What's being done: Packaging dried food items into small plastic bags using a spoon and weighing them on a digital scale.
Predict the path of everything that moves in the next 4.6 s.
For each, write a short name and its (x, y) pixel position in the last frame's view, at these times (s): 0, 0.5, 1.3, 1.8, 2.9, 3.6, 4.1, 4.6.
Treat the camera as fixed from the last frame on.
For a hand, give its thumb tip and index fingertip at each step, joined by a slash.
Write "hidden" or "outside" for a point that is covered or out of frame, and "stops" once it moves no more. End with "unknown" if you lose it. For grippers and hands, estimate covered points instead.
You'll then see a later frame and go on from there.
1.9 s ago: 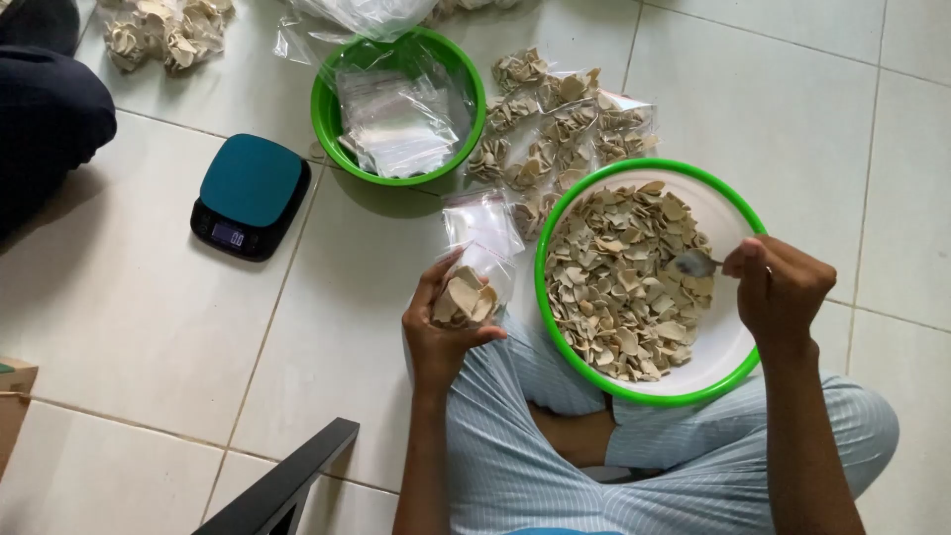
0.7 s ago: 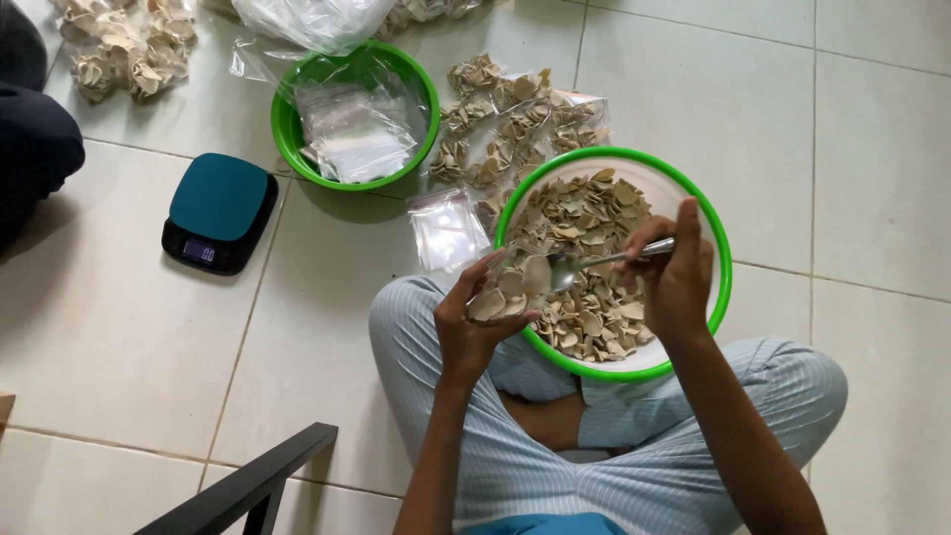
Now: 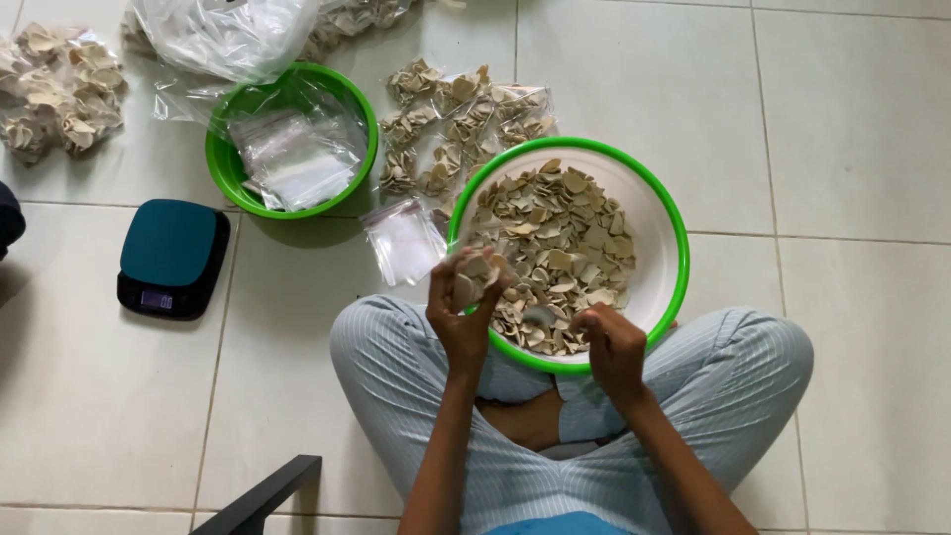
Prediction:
metal spoon: (557, 320) (545, 333) (526, 332) (523, 332) (532, 330) (528, 334) (549, 325) (341, 239)
small plastic bag of dried chips: (480, 273) (260, 250) (158, 233) (162, 239) (162, 239) (161, 234) (166, 252) (244, 288)
left hand: (513, 279)/(467, 251) (275, 239)/(236, 243) (169, 230)/(108, 241) (305, 286)/(313, 276) (291, 284)/(297, 271) (192, 232)/(146, 250) (193, 250)/(171, 267) (280, 274)/(231, 288)
right hand: (592, 312)/(574, 333) (566, 332)/(548, 337) (537, 329)/(527, 329) (535, 329)/(527, 325) (543, 324)/(537, 325) (539, 329)/(531, 328) (565, 322)/(557, 329) (373, 234)/(362, 238)

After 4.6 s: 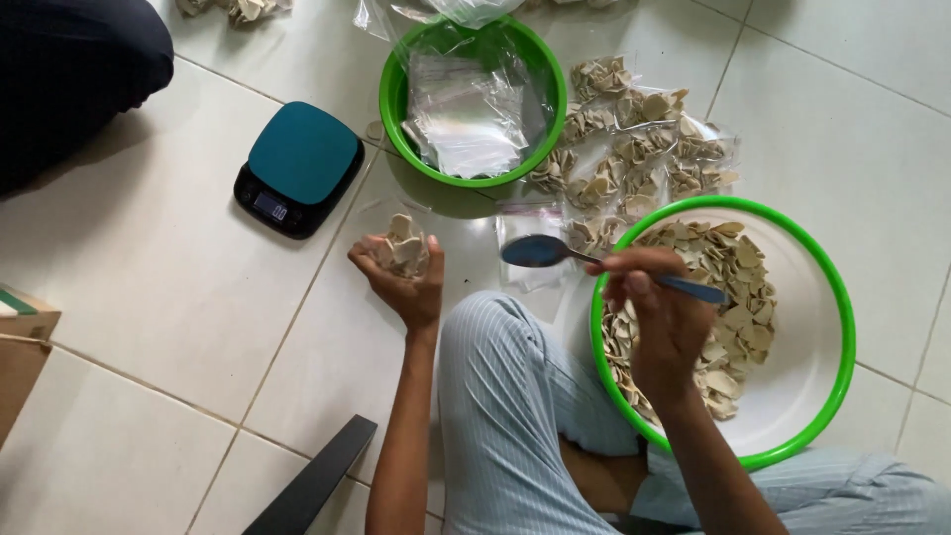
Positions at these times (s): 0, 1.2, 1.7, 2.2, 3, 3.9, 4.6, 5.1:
metal spoon: (582, 259) (758, 290) (710, 392) (698, 383) stops
small plastic bag of dried chips: (398, 245) (432, 271) (372, 193) (304, 138) (303, 141) (310, 137) (596, 105) (588, 71)
left hand: (435, 242)/(383, 239) (466, 274)/(410, 266) (399, 195)/(360, 202) (322, 150)/(296, 140) (426, 261)/(435, 251) (317, 149)/(288, 120) (603, 111)/(590, 75) (573, 65)/(588, 34)
right hand: (634, 273)/(604, 266) (799, 282)/(767, 288) (730, 396)/(704, 384) (731, 395)/(702, 386) (730, 392)/(706, 387) (727, 398)/(697, 394) stops

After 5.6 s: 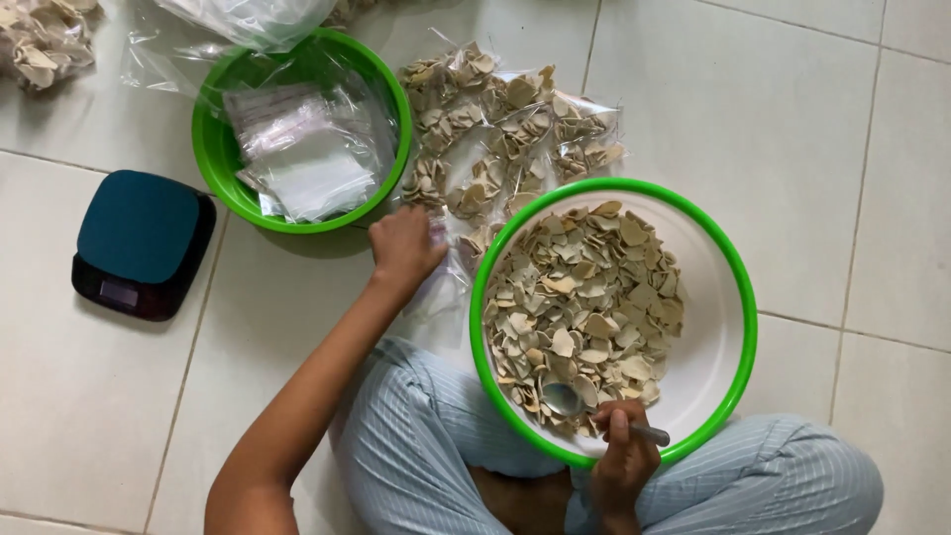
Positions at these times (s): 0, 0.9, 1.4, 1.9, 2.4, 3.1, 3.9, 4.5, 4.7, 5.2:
metal spoon: (593, 412) (629, 416) (604, 447) outside hidden hidden hidden (701, 425) (691, 404) (652, 345)
small clear zip bag: (443, 260) (400, 271) (526, 466) (523, 494) (475, 467) outside outside (427, 418) (452, 431) (458, 440)
left hand: (442, 240)/(421, 233) (400, 237)/(382, 237) (544, 463)/(553, 459) (512, 455)/(525, 430) (530, 520)/(546, 476) outside/(459, 508) (494, 490)/(502, 516) (390, 393)/(391, 417) (418, 403)/(417, 424) (430, 412)/(424, 435)
right hand: (624, 414)/(599, 423) (686, 418)/(647, 423) (552, 466)/(565, 405) outside/(518, 496) (494, 476)/(490, 421) outside outside/(470, 504) (707, 378)/(687, 424) (742, 353)/(699, 397) (668, 331)/(654, 339)

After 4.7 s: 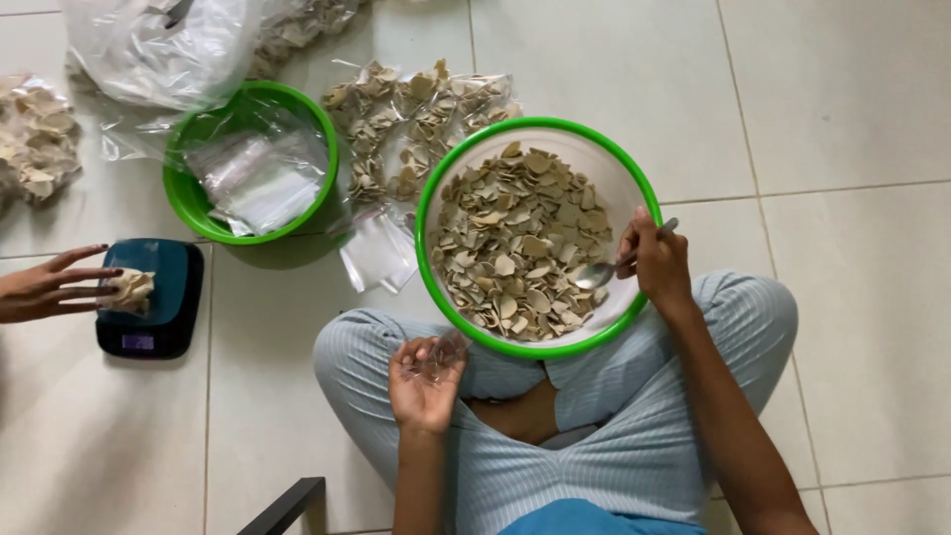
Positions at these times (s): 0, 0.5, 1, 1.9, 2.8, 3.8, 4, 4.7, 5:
metal spoon: (617, 265) (573, 230) (564, 244) (554, 249) (589, 229) (573, 267) (558, 255) (560, 222) (573, 259)
small clear zip bag: (437, 358) (444, 366) (448, 362) (442, 288) (451, 278) (449, 290) (455, 283) (453, 285) (457, 292)
left hand: (404, 345)/(407, 363) (417, 352)/(417, 372) (421, 348)/(423, 366) (406, 289)/(414, 303) (428, 279)/(434, 291) (420, 289)/(427, 297) (428, 278)/(435, 286) (430, 280)/(440, 282) (431, 288)/(438, 294)
right hand: (638, 206)/(622, 258) (579, 212)/(576, 227) (554, 219)/(550, 245) (564, 205)/(552, 236) (584, 190)/(598, 226) (564, 232)/(560, 266) (571, 191)/(563, 234) (582, 212)/(576, 205) (581, 258)/(571, 258)

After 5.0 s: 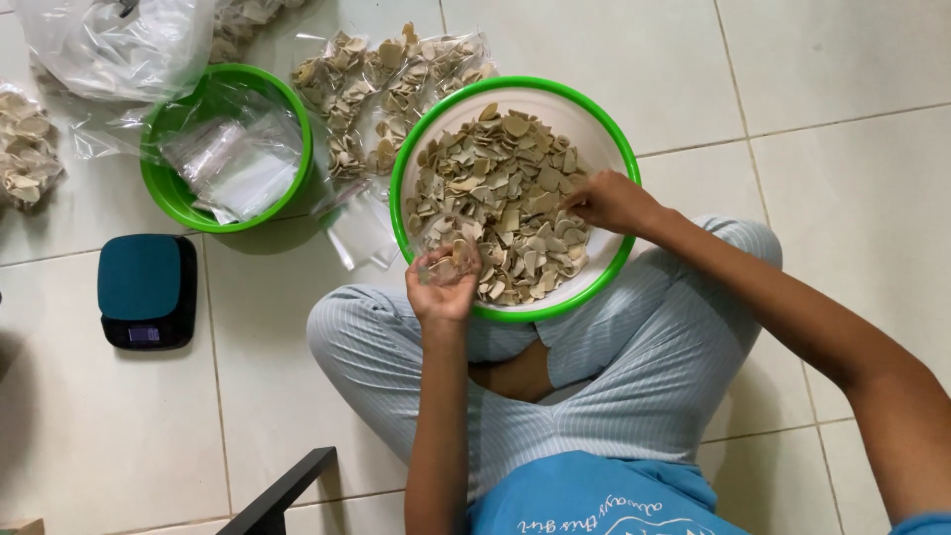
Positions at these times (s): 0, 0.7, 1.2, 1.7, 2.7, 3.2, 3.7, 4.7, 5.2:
metal spoon: (562, 215) (576, 246) (578, 245) (573, 254) (574, 209) (575, 233) (576, 233) (496, 165) (565, 195)
small clear zip bag: (447, 260) (449, 255) (451, 258) (461, 250) (448, 246) (456, 246) (452, 246) (488, 227) (466, 234)
left hand: (420, 258)/(428, 264) (421, 258)/(428, 266) (421, 258)/(427, 265) (435, 250)/(441, 257) (420, 249)/(426, 258) (430, 251)/(435, 261) (428, 250)/(434, 259) (464, 228)/(486, 212) (438, 230)/(462, 218)
right hand: (569, 214)/(559, 215) (582, 239)/(566, 246) (594, 232)/(583, 238) (588, 232)/(582, 241) (596, 195)/(587, 200) (583, 226)/(577, 230) (592, 234)/(575, 241) (532, 144)/(512, 154) (592, 190)/(582, 187)

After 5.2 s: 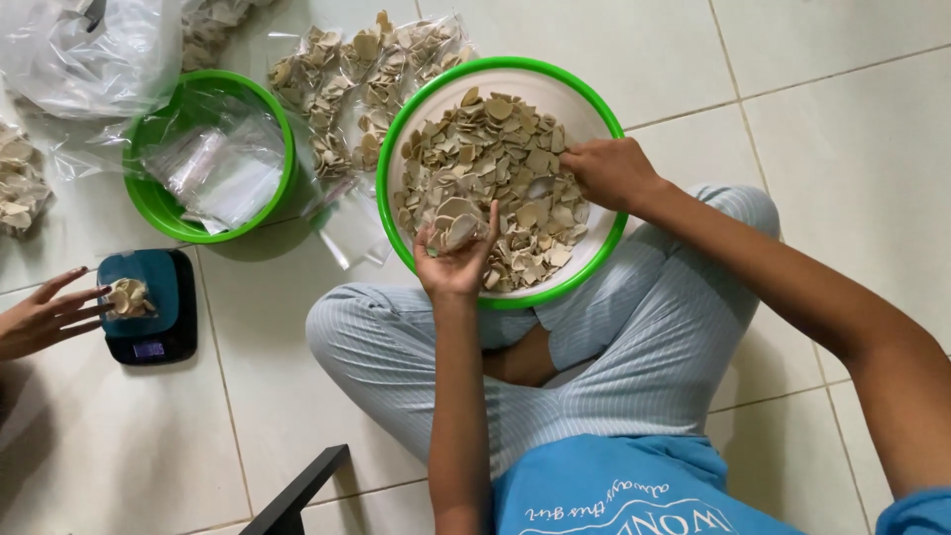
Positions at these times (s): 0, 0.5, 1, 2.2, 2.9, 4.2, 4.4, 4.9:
metal spoon: (553, 180) (562, 233) (557, 224) (546, 174) (557, 233) (480, 122) (493, 127) (484, 176)
small clear zip bag: (455, 227) (452, 234) (449, 232) (456, 214) (444, 213) (455, 191) (445, 198) (456, 214)
right hand: (580, 172)/(570, 170) (562, 226)/(556, 235) (565, 213)/(554, 221) (573, 169)/(570, 168) (560, 228)/(549, 232) (520, 122)/(502, 115) (505, 161)/(502, 143) (504, 169)/(500, 160)

